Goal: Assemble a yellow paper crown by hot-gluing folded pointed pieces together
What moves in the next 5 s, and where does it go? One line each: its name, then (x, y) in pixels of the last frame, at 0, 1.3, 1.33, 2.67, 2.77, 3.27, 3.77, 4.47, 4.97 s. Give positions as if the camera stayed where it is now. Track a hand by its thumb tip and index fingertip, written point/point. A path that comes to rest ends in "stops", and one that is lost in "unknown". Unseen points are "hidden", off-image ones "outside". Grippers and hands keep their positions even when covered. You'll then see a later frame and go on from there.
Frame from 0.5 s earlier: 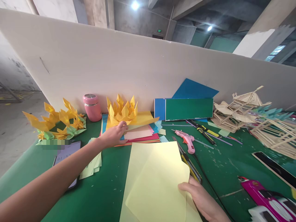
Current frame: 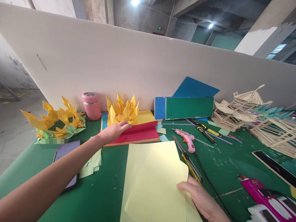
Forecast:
pale yellow paper sheets: (156, 185) (142, 165) (142, 164) (156, 185) (157, 187) (158, 187) (158, 186) (144, 165) (136, 137)
large green paper sheet: hidden hidden hidden (142, 133) (142, 136) (144, 135) (144, 134) (145, 123) (145, 118)
yellow-topped stack of colored paper: (137, 125) (131, 120) (130, 120) (137, 122) (137, 124) (137, 124) (137, 123) (138, 120) (137, 116)
left hand: (120, 129)/(129, 129) (126, 143)/(129, 141) (126, 144)/(128, 142) (121, 132)/(128, 131) (123, 135)/(127, 137) (129, 142)/(128, 137) (125, 136)/(127, 137) (121, 129)/(129, 129) (118, 126)/(129, 125)
right hand: (177, 184)/(168, 173) (158, 151)/(151, 140) (157, 150)/(151, 139) unknown

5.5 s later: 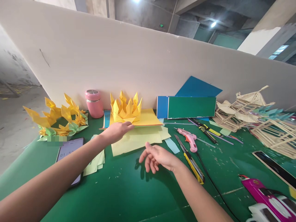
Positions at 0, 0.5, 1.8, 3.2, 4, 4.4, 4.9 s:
large green paper sheet: hidden hidden (142, 133) (134, 175) stops
yellow-topped stack of colored paper: (140, 121) (139, 123) (139, 115) (139, 120) (139, 124) (139, 119) (139, 121)
left hand: (121, 130)/(132, 130) (122, 131)/(129, 130) (120, 126)/(128, 126) (122, 131)/(128, 132) (128, 131)/(127, 134) (123, 124)/(128, 125) (129, 128)/(129, 130)
right hand: (141, 142)/(140, 155) (138, 127)/(136, 128) (146, 133)/(147, 147) (132, 125)/(131, 127) (133, 130)/(134, 134) (134, 133)/(134, 134) (135, 136)/(134, 134)

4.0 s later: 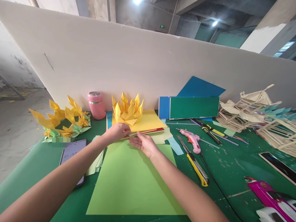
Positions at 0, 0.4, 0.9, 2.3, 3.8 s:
yellow-topped stack of colored paper: (141, 125) (141, 120) (141, 122) (142, 113) (141, 112)
left hand: (130, 131)/(129, 135) (125, 125)/(130, 126) (131, 129)/(131, 131) (118, 122)/(128, 121) (118, 121)/(128, 118)
right hand: (135, 131)/(136, 135) (136, 134)/(136, 135) (137, 137)/(136, 135) (120, 133)/(120, 128) (130, 124)/(126, 125)

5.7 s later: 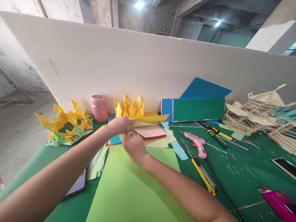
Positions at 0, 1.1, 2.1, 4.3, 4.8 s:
large green paper sheet: (139, 185) (139, 185) outside (142, 199) (137, 177)
smaller green paper sheet: (129, 131) (139, 194) (182, 199) outside outside
right hand: (128, 138)/(126, 141) outside (200, 201)/(193, 199) outside/(156, 216) (162, 179)/(159, 153)

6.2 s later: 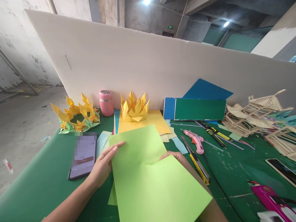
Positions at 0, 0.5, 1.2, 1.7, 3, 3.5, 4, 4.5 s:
large green paper sheet: (148, 176) (144, 177) (141, 179) (146, 158) (145, 144) (138, 142) (147, 153) (142, 158)
left hand: (119, 146)/(124, 143) (121, 148)/(123, 141) (119, 147)/(123, 142) (120, 157)/(128, 151) (129, 157)/(124, 147) (129, 153)/(125, 144) (132, 154)/(130, 150) (135, 157)/(134, 159)
right hand: (161, 165)/(158, 162) (170, 172)/(159, 156) (171, 176)/(153, 174) (165, 166)/(159, 153) (162, 152)/(161, 151) (168, 155)/(159, 141) (150, 162)/(149, 157) (150, 160)/(148, 158)

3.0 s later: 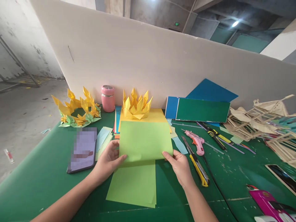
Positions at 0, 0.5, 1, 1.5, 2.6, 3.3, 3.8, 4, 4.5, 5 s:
large green paper sheet: (145, 142) (139, 139) (147, 151) (142, 156) (143, 157) (139, 164) (137, 164) stops
left hand: (129, 154)/(124, 144) (129, 150)/(125, 141) (132, 151)/(130, 147) (135, 154)/(134, 156) (132, 156)/(130, 142) (126, 160)/(132, 151) (126, 159)/(131, 151) (126, 153)/(132, 153) (125, 153)/(129, 154) (124, 153)/(129, 155)
right hand: (162, 151)/(161, 149) (169, 154)/(159, 140) (150, 160)/(148, 155) (150, 158)/(147, 156) (148, 158)/(147, 156) (147, 162)/(140, 153) (146, 163)/(139, 155) stops

